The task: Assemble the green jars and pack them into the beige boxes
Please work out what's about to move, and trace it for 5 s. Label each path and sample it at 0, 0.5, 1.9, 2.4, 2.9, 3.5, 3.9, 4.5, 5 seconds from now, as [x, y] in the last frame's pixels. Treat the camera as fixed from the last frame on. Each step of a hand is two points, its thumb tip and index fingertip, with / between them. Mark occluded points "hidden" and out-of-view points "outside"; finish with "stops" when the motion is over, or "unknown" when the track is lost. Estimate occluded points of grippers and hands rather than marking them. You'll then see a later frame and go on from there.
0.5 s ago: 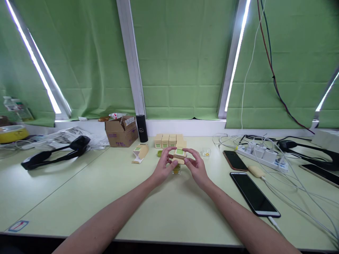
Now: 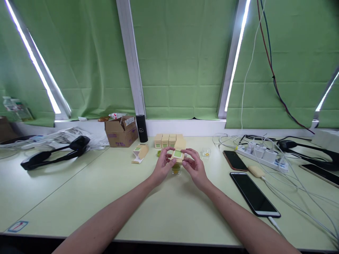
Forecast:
beige cardboard box with green label: [177, 157] [179, 155] [179, 145] [167, 147] [166, 150] [175, 164] [176, 165] [178, 166] [179, 170]
clear jar with green lid: [176, 169] [176, 169] [176, 169] [176, 169] [176, 168] [186, 164] [186, 163] [189, 150] [181, 155]
left hand: [177, 158]/[174, 150] [177, 160]/[176, 149] [176, 159]/[175, 146] [170, 152]/[165, 145] [168, 155]/[164, 148] [174, 165]/[172, 153] [173, 157]/[173, 155] [175, 159]/[175, 150] [176, 161]/[177, 151]
right hand: [183, 161]/[182, 152] [182, 161]/[182, 151] [180, 163]/[181, 148] [177, 172]/[174, 157] [180, 171]/[177, 158] [189, 166]/[187, 157] [189, 166]/[187, 158] [191, 153]/[196, 146] [185, 161]/[187, 151]

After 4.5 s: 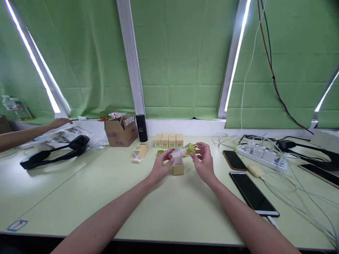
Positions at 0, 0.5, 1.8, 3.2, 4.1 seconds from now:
clear jar with green lid: [189, 150] [181, 155] [180, 163] [179, 167] [179, 167]
right hand: [191, 153]/[196, 146] [184, 160]/[187, 150] [184, 169]/[181, 161] [187, 156]/[183, 158] [182, 161]/[184, 156]

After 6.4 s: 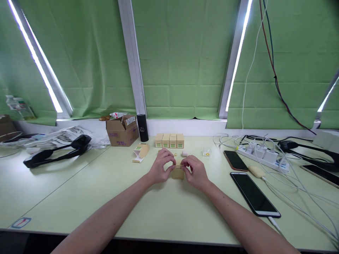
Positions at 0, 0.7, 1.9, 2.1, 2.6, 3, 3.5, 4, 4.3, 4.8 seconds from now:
beige cardboard box with green label: [178, 171] [178, 171] [180, 168] [179, 168] [179, 167] [180, 167] [180, 167] [179, 167] [190, 141] [188, 144]
left hand: [174, 165]/[175, 166] [174, 168]/[174, 170] [167, 160]/[172, 161] [168, 160]/[173, 160] [167, 161]/[171, 163] [170, 167]/[173, 168] [167, 167]/[171, 165] [166, 161]/[170, 162] [168, 161]/[171, 162] [170, 163]/[172, 164]
right hand: [185, 167]/[183, 168] [185, 169]/[183, 171] [190, 164]/[187, 158] [188, 169]/[184, 160] [192, 168]/[187, 160] [189, 168]/[187, 165] [190, 173]/[185, 160] [183, 169]/[178, 159] [192, 145]/[189, 137] [190, 148]/[190, 140]

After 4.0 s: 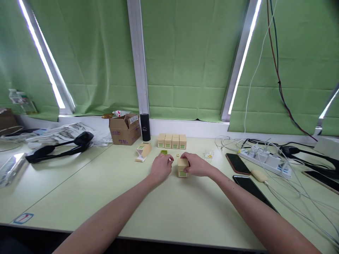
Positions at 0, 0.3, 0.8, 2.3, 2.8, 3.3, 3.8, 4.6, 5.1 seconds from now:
beige cardboard box with green label: [183, 167] [193, 142] [191, 145] [190, 140] stops
green square jar lid: [164, 152] [164, 152] [164, 152] [165, 152] [163, 153] [164, 154] [180, 156] stops
left hand: [170, 161]/[173, 162] [172, 161]/[174, 163] [174, 163]/[176, 165] [163, 157]/[167, 154] [161, 158]/[162, 155] [163, 158]/[162, 153] [175, 160]/[179, 152] [179, 163]/[182, 153] [178, 156]/[178, 156]
right hand: [187, 170]/[182, 159] [195, 146]/[193, 138] [193, 149]/[193, 141] [186, 160]/[184, 156] [182, 173]/[178, 171] [185, 174]/[179, 170] [186, 167]/[185, 154] [187, 165]/[189, 152] [187, 166]/[188, 151]

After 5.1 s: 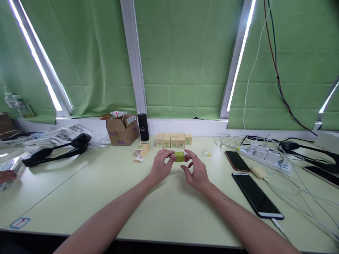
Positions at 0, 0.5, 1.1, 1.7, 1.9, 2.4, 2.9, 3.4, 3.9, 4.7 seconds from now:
green square jar lid: [179, 157] [178, 160] [183, 159] [172, 153] [168, 152] [168, 152] [172, 153] [179, 159] [180, 161] [181, 164]
small pale yellow plastic insert: [176, 154] [176, 154] [176, 154] [176, 154] [176, 154] [177, 160] [179, 168] [184, 159] [182, 161] hidden
left hand: [175, 156]/[176, 155] [175, 153]/[176, 165] [175, 161]/[179, 152] [174, 159]/[171, 150] [172, 158]/[166, 149] [172, 157]/[167, 148] [174, 160]/[170, 150] [179, 165]/[178, 155] [181, 167]/[182, 157] [183, 170]/[185, 160]
right hand: [184, 165]/[185, 151] [183, 165]/[180, 155] [183, 159]/[182, 156] [185, 166]/[181, 163] [183, 169]/[177, 164] [180, 164]/[177, 161] [183, 167]/[181, 168] [186, 160]/[184, 158] [188, 161]/[183, 161] [187, 162]/[185, 165]

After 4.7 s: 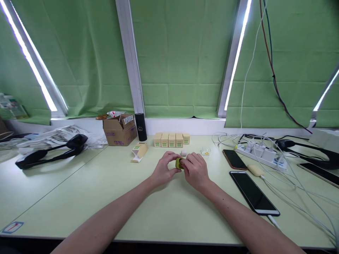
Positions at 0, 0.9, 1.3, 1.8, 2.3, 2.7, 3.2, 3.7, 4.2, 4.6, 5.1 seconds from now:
green square jar lid: [179, 164] [176, 159] [179, 159] [180, 158] [179, 159] [179, 159] [179, 158] [179, 158] [180, 158] [183, 158] [180, 159]
left hand: [180, 169]/[182, 159] [177, 165]/[178, 155] [179, 165]/[177, 151] [176, 158]/[176, 161] [176, 158]/[176, 162] [176, 158]/[176, 162] [176, 158]/[175, 162] [175, 158]/[175, 161] [173, 156]/[172, 159] [172, 158]/[172, 152] [177, 163]/[179, 153]
right hand: [184, 162]/[182, 165] [185, 164]/[180, 157] [184, 164]/[180, 153] [184, 163]/[181, 154] [184, 164]/[181, 155] [184, 163]/[181, 154] [184, 163]/[181, 155] [184, 163]/[181, 154] [185, 163]/[182, 153] [186, 163]/[182, 153] [184, 164]/[178, 159]

